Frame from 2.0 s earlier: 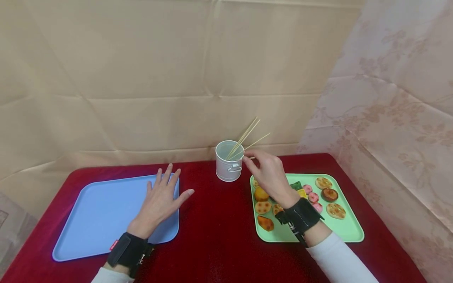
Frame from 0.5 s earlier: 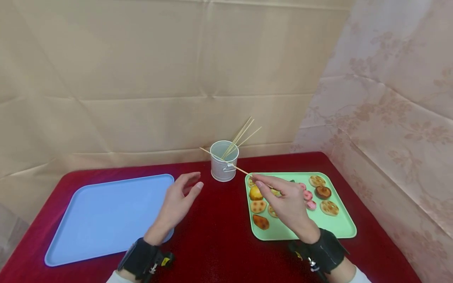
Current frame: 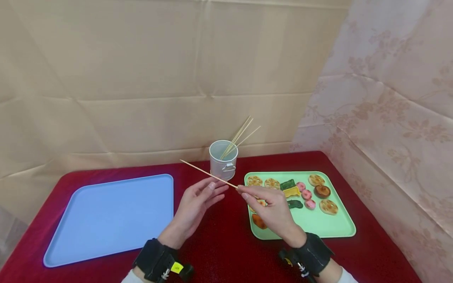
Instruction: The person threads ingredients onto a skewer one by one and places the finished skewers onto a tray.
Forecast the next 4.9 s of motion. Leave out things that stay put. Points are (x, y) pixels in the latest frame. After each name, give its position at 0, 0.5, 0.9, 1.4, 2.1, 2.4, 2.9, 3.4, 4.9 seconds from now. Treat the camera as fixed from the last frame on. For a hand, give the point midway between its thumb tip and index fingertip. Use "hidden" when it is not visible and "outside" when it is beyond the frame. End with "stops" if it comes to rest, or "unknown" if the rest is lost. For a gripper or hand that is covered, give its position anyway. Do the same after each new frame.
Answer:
bamboo skewer: (221, 180) (214, 185) (200, 184) (203, 186) (204, 192) (204, 192) (205, 193) (207, 195) (217, 202)
orange-brown grilled food piece: (258, 222) (258, 222) (258, 222) (258, 222) (258, 221) (257, 222) (259, 222) (264, 205) (257, 173)
left hand: (218, 181) (216, 182) (207, 186) (209, 191) (208, 196) (208, 196) (209, 198) (210, 200) (215, 207)
right hand: (242, 192) (239, 197) (253, 200) (257, 218) (259, 222) (260, 222) (262, 223) (257, 204) (260, 165)

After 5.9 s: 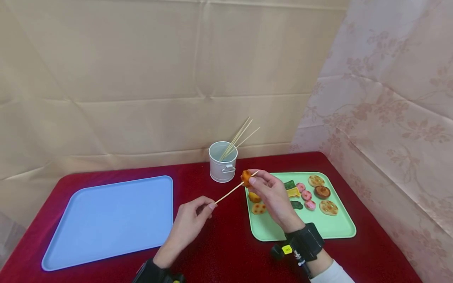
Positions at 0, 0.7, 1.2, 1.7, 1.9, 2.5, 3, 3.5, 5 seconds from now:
bamboo skewer: (219, 200) (224, 198) (225, 197) (220, 196) (217, 196) (213, 196) (211, 197) (212, 197) (221, 205)
orange-brown grilled food piece: (247, 178) (235, 189) (227, 194) (221, 197) (217, 197) (213, 197) (212, 198) (213, 199) (220, 207)
yellow spotted food wedge: (258, 208) (258, 208) (258, 208) (258, 208) (258, 208) (258, 209) (259, 209) (257, 201) (261, 170)
right hand: (250, 176) (237, 184) (228, 191) (245, 188) (255, 193) (257, 206) (258, 208) (259, 203) (260, 169)

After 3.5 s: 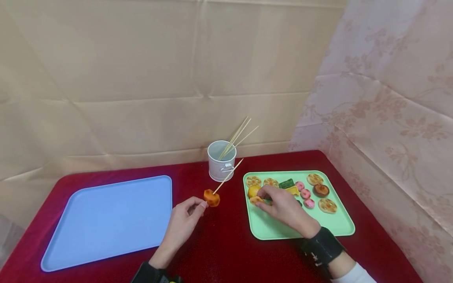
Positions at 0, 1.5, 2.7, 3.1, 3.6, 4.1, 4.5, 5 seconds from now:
bamboo skewer: (211, 197) (220, 205) stops
orange-brown grilled food piece: (212, 198) (219, 206) stops
yellow spotted food wedge: (256, 200) (259, 169) (250, 174) (251, 178) (251, 182) (248, 180) (240, 188) (232, 195)
left hand: (207, 205) (214, 212) stops
right hand: (258, 202) (259, 168) (251, 171) (249, 172) (252, 179) (249, 182) (240, 188) (233, 194)

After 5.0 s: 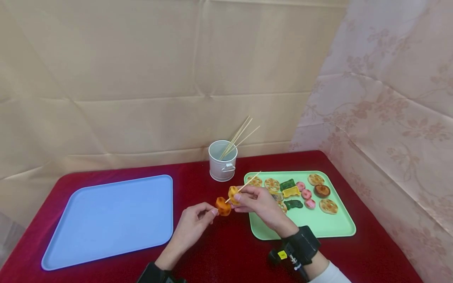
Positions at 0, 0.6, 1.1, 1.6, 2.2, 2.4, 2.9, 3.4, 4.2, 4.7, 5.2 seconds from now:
bamboo skewer: (223, 205) (222, 203) (221, 201) (214, 197) (213, 198) (213, 198) (213, 198) (213, 199) (214, 202) (215, 204) (217, 204)
orange-brown grilled food piece: (223, 206) (223, 204) (221, 203) (213, 200) (212, 202) (212, 202) (212, 202) (212, 202) (212, 206) (213, 208) (215, 208)
yellow spotted food wedge: (234, 195) (232, 195) (230, 192) (223, 190) (222, 191) (221, 191) (221, 191) (221, 193) (222, 197) (223, 199) (225, 199)
yellow corn piece: (256, 194) (256, 194) (256, 194) (256, 194) (255, 193) (256, 194) (255, 196) (259, 186) (263, 169) (259, 166) (252, 173)
left hand: (218, 212) (218, 210) (216, 208) (209, 205) (208, 206) (208, 206) (207, 207) (208, 207) (206, 212) stops
right hand: (234, 194) (232, 193) (231, 189) (260, 181) (256, 190) (255, 193) (254, 195) (258, 183) (265, 164) (261, 161) (254, 167)

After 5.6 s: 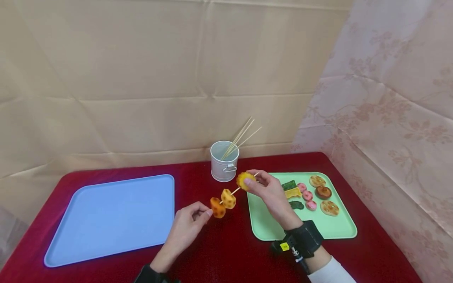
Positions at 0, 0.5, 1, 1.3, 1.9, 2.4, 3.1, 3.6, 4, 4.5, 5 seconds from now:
yellow corn piece: (246, 182) (239, 188) (236, 189) (236, 189) (231, 189) stops
lotus root slice: (255, 183) (255, 183) (255, 183) (255, 183) (255, 183) (254, 183) (254, 186) (263, 172) (262, 168) (258, 168) (258, 169)
right hand: (247, 176) (240, 182) (237, 185) (240, 181) (259, 172) (255, 181) (256, 183) (265, 168) (264, 165) stops

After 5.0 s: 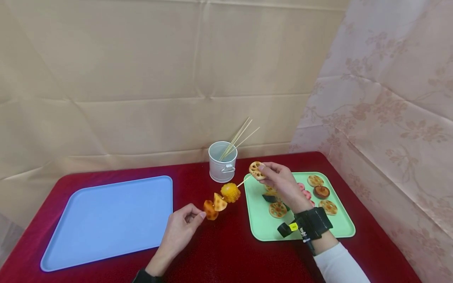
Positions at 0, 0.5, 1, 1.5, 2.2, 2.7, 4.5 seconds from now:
bamboo skewer: (214, 206) (214, 206) (214, 205) (210, 205) (150, 206) (98, 219) (85, 228)
orange-brown grilled food piece: (210, 210) (210, 209) (211, 208) (206, 208) (147, 209) (95, 224) (86, 232)
yellow spotted food wedge: (219, 202) (220, 202) (220, 202) (216, 201) (155, 200) (105, 213) (90, 218)
yellow corn piece: (230, 193) (231, 192) (231, 193) (226, 191) (166, 187) (115, 199) (94, 205)
lotus root slice: (258, 171) (251, 177) (244, 183) (239, 181) (177, 175) (127, 185) (101, 191)
left hand: (204, 216) (205, 215) (204, 214) (200, 214) (141, 216) (87, 232) (74, 240)
right hand: (260, 166) (253, 173) (245, 179) (249, 174) (257, 178) stops

